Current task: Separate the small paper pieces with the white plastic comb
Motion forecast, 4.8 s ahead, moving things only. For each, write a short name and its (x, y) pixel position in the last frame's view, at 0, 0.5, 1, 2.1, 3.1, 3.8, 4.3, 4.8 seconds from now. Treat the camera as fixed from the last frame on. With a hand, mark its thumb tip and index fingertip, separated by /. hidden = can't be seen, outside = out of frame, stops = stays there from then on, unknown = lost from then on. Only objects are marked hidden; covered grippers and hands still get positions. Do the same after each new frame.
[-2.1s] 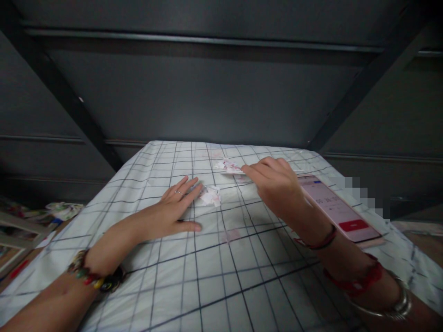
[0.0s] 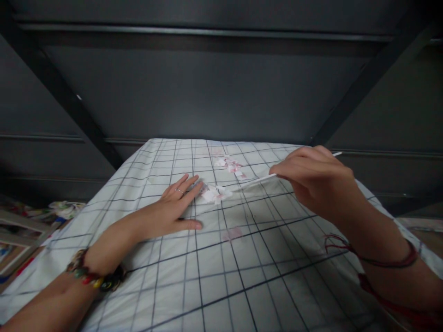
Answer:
white plastic comb: (259, 182) (271, 188) (258, 208) (257, 242) hidden (227, 301) (240, 178) (253, 183)
pink paper pieces: (232, 233) (232, 233) (232, 233) (233, 253) outside hidden hidden hidden
left hand: (202, 228)/(203, 185) (203, 227)/(203, 185) (201, 237)/(205, 188) (175, 269)/(177, 202) (140, 304)/(150, 230) (154, 265)/(161, 215) (203, 208)/(194, 171) (202, 213)/(199, 174)
right hand: (291, 170)/(272, 183) (291, 177)/(281, 190) (288, 198)/(270, 202) (312, 259)/(277, 245) unknown

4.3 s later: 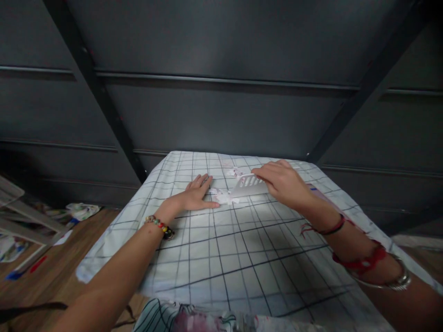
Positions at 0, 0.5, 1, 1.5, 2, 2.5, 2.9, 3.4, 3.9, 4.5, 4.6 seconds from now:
white plastic comb: (251, 184) (260, 188) (259, 189) (264, 188) (263, 186) (259, 187) (262, 184) (267, 188) stops
white paper pieces: (225, 197) (229, 198) (235, 199) (245, 210) stops
right hand: (265, 175)/(249, 175) (278, 180)/(265, 185) (281, 181)/(268, 185) (280, 181)/(270, 186) (283, 181)/(267, 184) (283, 181)/(269, 185) (282, 180)/(269, 182) (286, 181)/(274, 185) (281, 184)/(272, 189) stops

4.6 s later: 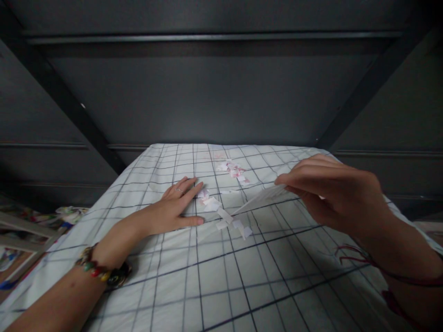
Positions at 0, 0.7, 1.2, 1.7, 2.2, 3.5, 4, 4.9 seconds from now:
white plastic comb: (267, 197) (269, 194) (290, 197) (262, 192) (264, 190) (276, 198) (253, 194) (260, 204)
right hand: (294, 184)/(278, 194) (298, 183)/(280, 191) (310, 181)/(296, 190) (294, 183)/(277, 188) (299, 183)/(275, 188) (299, 185)/(288, 195) (289, 185)/(268, 188) (288, 186)/(272, 197)

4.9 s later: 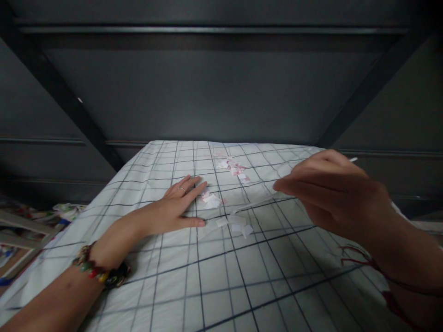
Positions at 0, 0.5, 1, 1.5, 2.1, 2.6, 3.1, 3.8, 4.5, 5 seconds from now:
white plastic comb: (263, 201) (243, 205) (233, 200) (236, 200) (250, 202) (246, 197) (228, 214) (258, 210) (226, 211) (240, 217)
white paper pieces: (237, 224) (236, 226) (239, 229) (239, 229) (239, 229) (239, 229) (230, 230) (231, 228) (229, 230) (229, 239)
right hand: (292, 184)/(276, 195) (275, 196)/(260, 203) (265, 194)/(251, 201) (266, 196)/(251, 201) (289, 190)/(269, 201) (280, 188)/(262, 194) (261, 205)/(247, 209) (292, 189)/(273, 199) (260, 202)/(245, 208) (270, 203)/(252, 213)

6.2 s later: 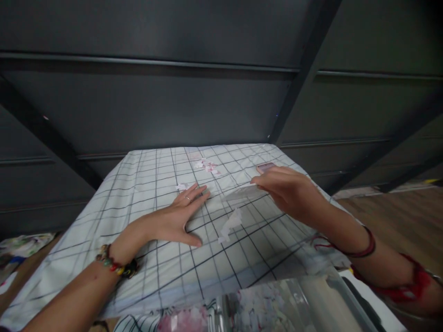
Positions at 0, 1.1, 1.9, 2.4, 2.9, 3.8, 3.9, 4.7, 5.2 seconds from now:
white plastic comb: (242, 192) (288, 270) (225, 178) (196, 174) (209, 166) (200, 187) stops
white paper pieces: (230, 226) (279, 326) hidden hidden hidden hidden hidden hidden hidden
left hand: (200, 247)/(211, 193) (205, 253)/(221, 203) (194, 212)/(186, 174) unknown
right hand: (265, 184)/(253, 190) (317, 265)/(298, 273) (239, 170)/(229, 173) (212, 163)/(199, 168) (222, 160)/(211, 162) (220, 175)/(211, 185) (220, 175)/(210, 183) (217, 174)/(207, 181) (217, 176)/(209, 185)

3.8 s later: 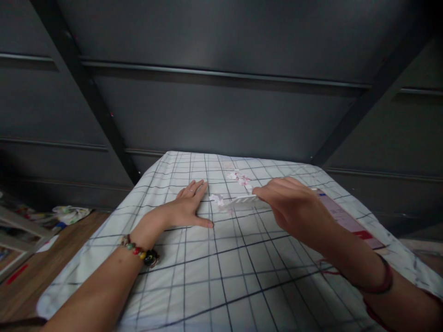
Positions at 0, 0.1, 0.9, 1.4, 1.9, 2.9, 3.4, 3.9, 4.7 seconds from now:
white plastic comb: (244, 202) (241, 197) (239, 197) (239, 200) (247, 204) (243, 203) (250, 202) (264, 208) (275, 209)
right hand: (271, 194)/(256, 203) (272, 193)/(255, 200) (266, 191)/(250, 196) (266, 193)/(253, 201) (274, 200)/(261, 209) (268, 190)/(258, 202) (274, 191)/(262, 201) (297, 199)/(274, 206) (304, 209)/(289, 207)

